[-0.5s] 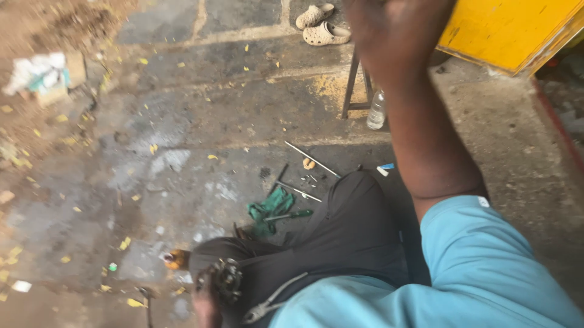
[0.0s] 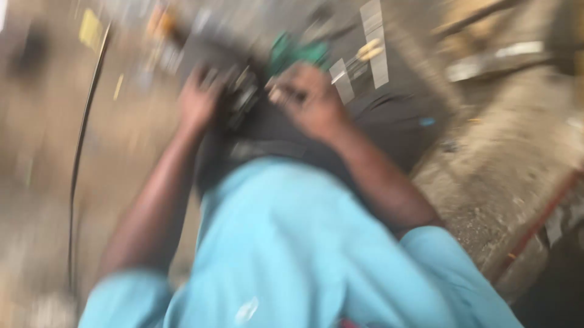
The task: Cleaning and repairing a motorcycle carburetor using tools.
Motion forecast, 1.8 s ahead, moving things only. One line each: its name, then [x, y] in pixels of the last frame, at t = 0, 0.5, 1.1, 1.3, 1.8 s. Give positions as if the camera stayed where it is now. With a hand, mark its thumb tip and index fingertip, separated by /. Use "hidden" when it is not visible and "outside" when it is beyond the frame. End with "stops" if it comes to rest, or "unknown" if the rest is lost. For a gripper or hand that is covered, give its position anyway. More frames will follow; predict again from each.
left hand: [222, 83]/[208, 67] [228, 76]/[219, 79] [228, 77]/[216, 72] stops
right hand: [275, 95]/[274, 82] [253, 111]/[255, 107] [252, 109]/[255, 108] [247, 109]/[253, 105] [250, 107]/[261, 105]

